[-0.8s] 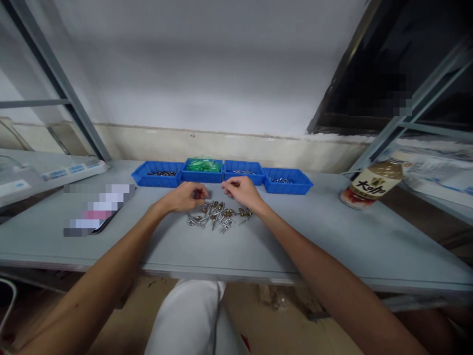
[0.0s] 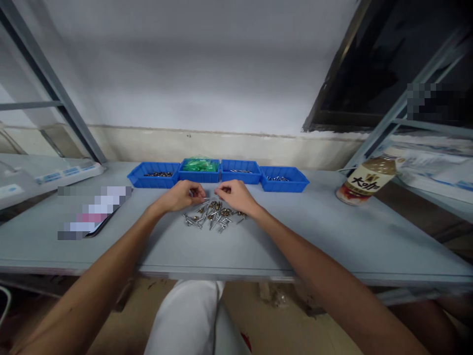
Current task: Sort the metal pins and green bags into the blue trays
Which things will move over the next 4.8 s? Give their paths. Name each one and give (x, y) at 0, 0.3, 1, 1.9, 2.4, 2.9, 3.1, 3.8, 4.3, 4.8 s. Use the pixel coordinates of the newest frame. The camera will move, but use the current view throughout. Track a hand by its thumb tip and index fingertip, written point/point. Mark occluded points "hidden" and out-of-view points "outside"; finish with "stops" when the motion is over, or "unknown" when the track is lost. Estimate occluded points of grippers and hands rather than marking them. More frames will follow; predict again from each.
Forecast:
silver metal pin: (204, 197) (211, 188) (235, 173) hidden hidden hidden hidden hidden hidden hidden
silver metal pin: hidden hidden hidden (213, 185) (214, 185) (238, 174) hidden hidden hidden hidden
silver metal pin: hidden hidden hidden hidden hidden hidden hidden (212, 190) (219, 179) hidden
left hand: (205, 201)/(204, 200) (209, 190)/(205, 188) (206, 199)/(206, 199) (211, 187)/(210, 187) (209, 184)/(207, 184) (204, 204)/(204, 201) (199, 204)/(201, 202) (210, 190)/(209, 191) (210, 186)/(208, 179) (212, 206)/(213, 205)
right hand: (216, 191)/(217, 199) (215, 189)/(215, 195) (238, 169)/(235, 173) (215, 189)/(213, 192) (219, 187)/(217, 191) (234, 173)/(232, 178) (224, 185)/(222, 189) (216, 194)/(214, 197) (221, 184)/(223, 187) (219, 198)/(218, 197)

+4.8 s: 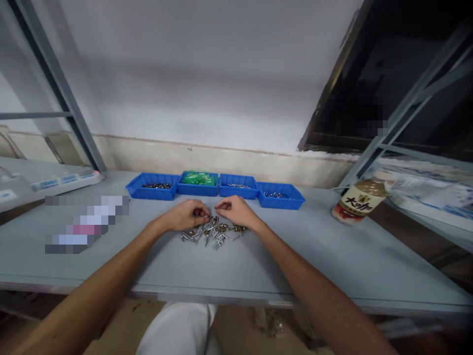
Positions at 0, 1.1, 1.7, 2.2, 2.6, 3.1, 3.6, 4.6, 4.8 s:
silver metal pin: (208, 216) (209, 202) hidden hidden hidden hidden hidden hidden hidden
metal pin with brass cap: hidden hidden hidden hidden hidden hidden (211, 217) (219, 198) (216, 199)
left hand: (209, 220)/(210, 218) (210, 198)/(206, 195) (202, 207)/(198, 209) (190, 222)/(183, 219) (187, 224)/(185, 223) (196, 209)/(196, 206) (200, 208)/(195, 205) (196, 196)/(200, 195) (213, 207)/(217, 202)
right hand: (216, 212)/(215, 210) (213, 205)/(210, 206) (253, 172)/(247, 177) (242, 175)/(238, 183) (224, 190)/(221, 198) (211, 215)/(206, 211) (212, 213)/(209, 215) (219, 192)/(222, 195) (216, 196)/(219, 199)

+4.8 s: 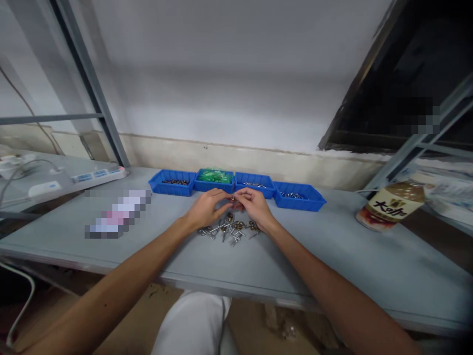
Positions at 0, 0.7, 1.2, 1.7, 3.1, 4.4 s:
left hand: (231, 206)/(234, 202) (229, 202)/(229, 201) (228, 201)/(229, 201) (219, 193)/(218, 191) (231, 201)/(230, 199) (216, 192)/(215, 190)
right hand: (234, 195)/(236, 198) (230, 198)/(231, 200) (230, 197)/(232, 203) (231, 204)/(228, 205) (231, 198)/(232, 198) (232, 203)/(230, 204)

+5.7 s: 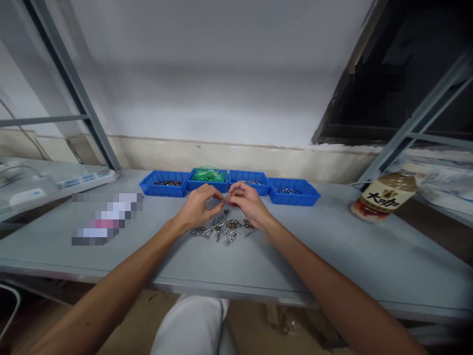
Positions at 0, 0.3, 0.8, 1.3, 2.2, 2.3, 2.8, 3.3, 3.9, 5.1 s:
metal pin with brass cap: hidden hidden hidden hidden hidden hidden hidden hidden (228, 224) (225, 200)
left hand: (220, 203)/(222, 201) (222, 205)/(222, 203) (224, 207)/(221, 205) (203, 186)/(202, 187) (223, 204)/(224, 199) (223, 204)/(224, 198) (225, 206)/(220, 202) (223, 203)/(219, 203) (178, 177)/(173, 175) (224, 204)/(222, 203)
right hand: (226, 199)/(232, 193) (228, 202)/(231, 194) (227, 202)/(230, 196) (228, 206)/(225, 199) (223, 201)/(223, 199) (222, 202)/(224, 199) (222, 203)/(223, 193) (222, 201)/(223, 195) (232, 228)/(230, 228) (226, 202)/(226, 198)

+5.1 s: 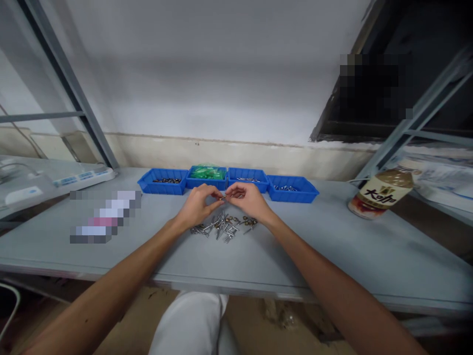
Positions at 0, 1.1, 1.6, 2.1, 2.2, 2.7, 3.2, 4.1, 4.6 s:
metal pin with brass cap: hidden hidden (234, 216) (231, 199) (229, 197) (228, 198) (225, 197) (225, 199) hidden
left hand: (224, 202)/(221, 200) (217, 196)/(210, 197) (204, 185)/(200, 187) (173, 173)/(169, 167) (187, 177)/(184, 172) (226, 207)/(229, 202) (226, 204)/(227, 202) (227, 200)/(228, 202) (174, 171)/(172, 166)
right hand: (225, 199)/(226, 196) (235, 217)/(232, 213) (237, 217)/(234, 216) (233, 203)/(229, 202) (233, 202)/(228, 201) (226, 207)/(227, 195) (225, 205)/(227, 191) (226, 199)/(229, 190) (230, 215)/(226, 207)

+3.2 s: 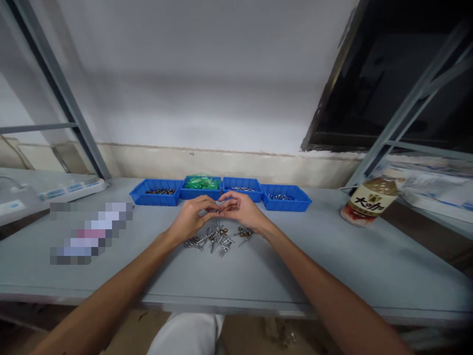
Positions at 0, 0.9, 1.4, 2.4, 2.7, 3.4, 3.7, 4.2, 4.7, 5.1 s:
left hand: (220, 215)/(220, 212) (220, 211)/(222, 213) (168, 181)/(165, 177) (224, 202)/(229, 201) (223, 198)/(225, 198) (221, 199)/(224, 199) (222, 200)/(223, 202) (222, 201)/(223, 203) (220, 204)/(222, 207) (217, 202)/(216, 207)
right hand: (219, 216)/(220, 202) (220, 210)/(223, 200) (224, 226)/(220, 218) (224, 201)/(224, 199) (224, 200)/(225, 196) (225, 200)/(228, 196) (223, 200)/(226, 199) (223, 201)/(227, 199) (220, 206)/(225, 203) (222, 206)/(222, 201)

